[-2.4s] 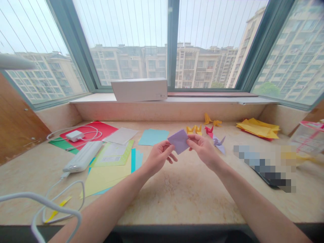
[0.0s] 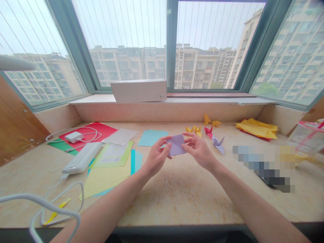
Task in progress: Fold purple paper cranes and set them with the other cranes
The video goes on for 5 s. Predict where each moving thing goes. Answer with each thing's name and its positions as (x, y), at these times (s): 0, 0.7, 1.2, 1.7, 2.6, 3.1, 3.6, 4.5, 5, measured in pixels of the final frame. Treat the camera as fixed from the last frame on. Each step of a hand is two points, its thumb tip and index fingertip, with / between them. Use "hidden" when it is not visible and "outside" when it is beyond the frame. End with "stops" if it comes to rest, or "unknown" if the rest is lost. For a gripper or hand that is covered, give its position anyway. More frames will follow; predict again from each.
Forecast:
purple origami paper: (176, 145) (171, 154) (173, 165) (176, 164) (172, 163) (172, 163) (173, 163) (172, 163) (172, 166)
left hand: (172, 144)/(173, 139) (168, 145)/(171, 146) (171, 154)/(176, 153) (169, 171)/(172, 174) (165, 177)/(173, 178) (165, 177)/(173, 178) (164, 176)/(176, 177) (166, 172)/(171, 168) (165, 164)/(169, 164)
right hand: (182, 144)/(182, 135) (180, 153)/(174, 152) (182, 167)/(180, 169) unknown

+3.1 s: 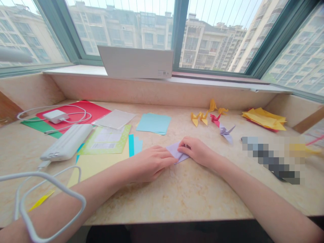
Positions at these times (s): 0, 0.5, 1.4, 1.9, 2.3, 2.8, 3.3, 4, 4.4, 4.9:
left hand: (169, 167)/(179, 168) (168, 167)/(183, 167) (170, 161)/(175, 157) (170, 154)/(174, 153) (170, 153)/(175, 150) (170, 160)/(171, 161) (170, 163)/(171, 166) (170, 169)/(174, 170) (167, 172)/(174, 172) (167, 172)/(175, 173)
right hand: (179, 149)/(180, 152) (180, 147)/(182, 152) (184, 147)/(182, 151) (182, 148)/(182, 152) (181, 148)/(181, 152) (181, 156)/(181, 159) (181, 159)/(182, 162) (180, 160)/(181, 164) (177, 160)/(179, 162) (178, 158)/(179, 160)

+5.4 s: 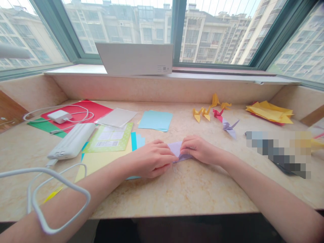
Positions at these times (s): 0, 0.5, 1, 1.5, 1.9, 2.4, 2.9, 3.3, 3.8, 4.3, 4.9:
left hand: (171, 166)/(179, 165) (171, 167)/(177, 166) (170, 167)/(180, 166) (169, 168)/(177, 168) (170, 169)/(178, 169) (170, 169)/(179, 168) (170, 159)/(171, 155) (172, 160)/(176, 159) (172, 160)/(178, 158) (170, 159)/(174, 153) (171, 160)/(175, 153)
right hand: (181, 151)/(181, 157) (179, 151)/(181, 156) (179, 153)/(181, 152) (181, 146)/(181, 147) (184, 144)/(183, 145) (190, 151)/(182, 155) (188, 158)/(185, 162) (179, 151)/(182, 157) (182, 146)/(182, 146) (180, 147)/(177, 149) (179, 153)/(175, 153)

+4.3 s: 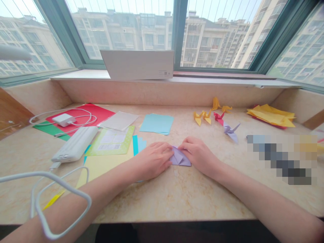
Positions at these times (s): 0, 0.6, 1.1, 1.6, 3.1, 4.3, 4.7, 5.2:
left hand: (171, 163)/(175, 156) (172, 164)/(176, 156) (172, 163)/(175, 154) (172, 164)/(179, 154) (180, 164)/(183, 161) (177, 157)/(181, 152) (178, 159)/(181, 155) (178, 158)/(181, 154)
right hand: (181, 150)/(178, 152) (180, 157)/(177, 157) (184, 158)/(179, 161) (190, 163)/(182, 167) (185, 160)/(182, 162) (181, 155)/(183, 156) (181, 155)/(182, 158) (186, 158)/(186, 163)

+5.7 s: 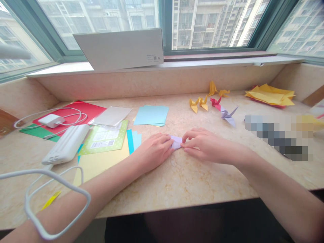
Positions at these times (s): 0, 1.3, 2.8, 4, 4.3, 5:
purple origami paper: (176, 142) (172, 139) (182, 125) (178, 124) (180, 126) (184, 124)
right hand: (185, 149)/(184, 154) (176, 142)/(175, 144) (185, 118)/(184, 128) (182, 123)/(177, 116) (186, 120)/(182, 116) (192, 115)/(188, 111)

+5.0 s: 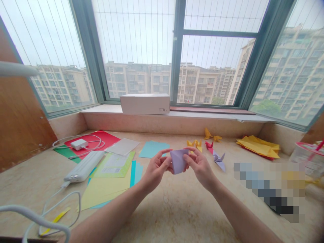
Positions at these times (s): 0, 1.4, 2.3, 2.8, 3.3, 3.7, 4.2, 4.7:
purple origami paper: (179, 161) (174, 165) (179, 167) (179, 165) (180, 165) (180, 164) (182, 166) (182, 168)
left hand: (172, 157)/(173, 152) (172, 158)/(169, 152) (173, 157)/(175, 157) (173, 160)/(175, 160) (173, 159)/(176, 160) (173, 157)/(175, 163) (175, 161)/(175, 167) (179, 166)/(180, 175)
right hand: (184, 155)/(183, 151) (179, 161)/(180, 160) (187, 162)/(180, 163) (190, 157)/(182, 155) (184, 158)/(183, 156) (185, 158)/(183, 155) (186, 158)/(182, 152) (185, 160)/(182, 150)

